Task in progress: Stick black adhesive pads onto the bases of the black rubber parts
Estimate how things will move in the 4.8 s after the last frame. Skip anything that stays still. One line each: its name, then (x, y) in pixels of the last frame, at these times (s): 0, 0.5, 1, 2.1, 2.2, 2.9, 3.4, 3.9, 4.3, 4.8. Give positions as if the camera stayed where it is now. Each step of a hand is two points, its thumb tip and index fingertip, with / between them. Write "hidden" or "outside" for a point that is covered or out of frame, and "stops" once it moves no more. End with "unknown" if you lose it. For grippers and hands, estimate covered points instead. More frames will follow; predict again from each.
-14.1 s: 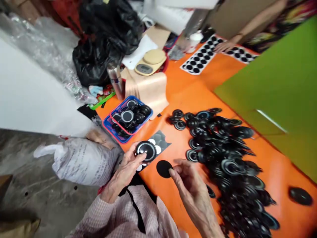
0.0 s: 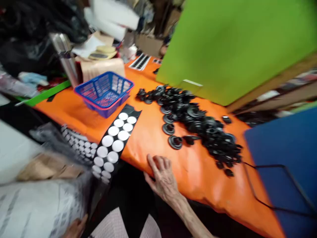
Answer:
black pad sheet with white circles: (113, 142) (113, 142) (113, 142) (113, 142) (113, 142) (120, 144) (132, 152) (138, 168) (126, 154) (130, 146)
round black rubber part: (168, 129) (168, 129) (168, 129) (163, 141) stops
round black adhesive pad: hidden hidden hidden hidden hidden hidden (153, 120) (153, 127) (172, 129) (154, 153)

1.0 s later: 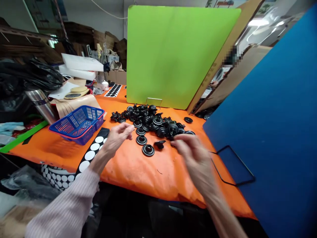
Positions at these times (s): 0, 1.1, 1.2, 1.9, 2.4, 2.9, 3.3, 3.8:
black pad sheet with white circles: (92, 152) (92, 152) (92, 152) (95, 167) (99, 169) (100, 181) (98, 174) (97, 164)
round black rubber part: (141, 139) (133, 153) (133, 154) (131, 155) stops
round black adhesive pad: hidden hidden hidden hidden (116, 138) (115, 144) (129, 141) (119, 165)
left hand: (132, 129)/(132, 133) (133, 158)/(130, 149) (134, 157)/(132, 151) (103, 149)/(98, 142) (105, 140)/(104, 142) (111, 148)/(114, 149) (104, 142)/(105, 143) (123, 163)/(121, 168)
right hand: (173, 145)/(171, 141) (184, 162)/(181, 162) (177, 162)/(175, 163) (134, 160)/(134, 153) (115, 152)/(116, 150) (115, 146)/(116, 142) (131, 143)/(128, 146) (122, 172)/(125, 164)

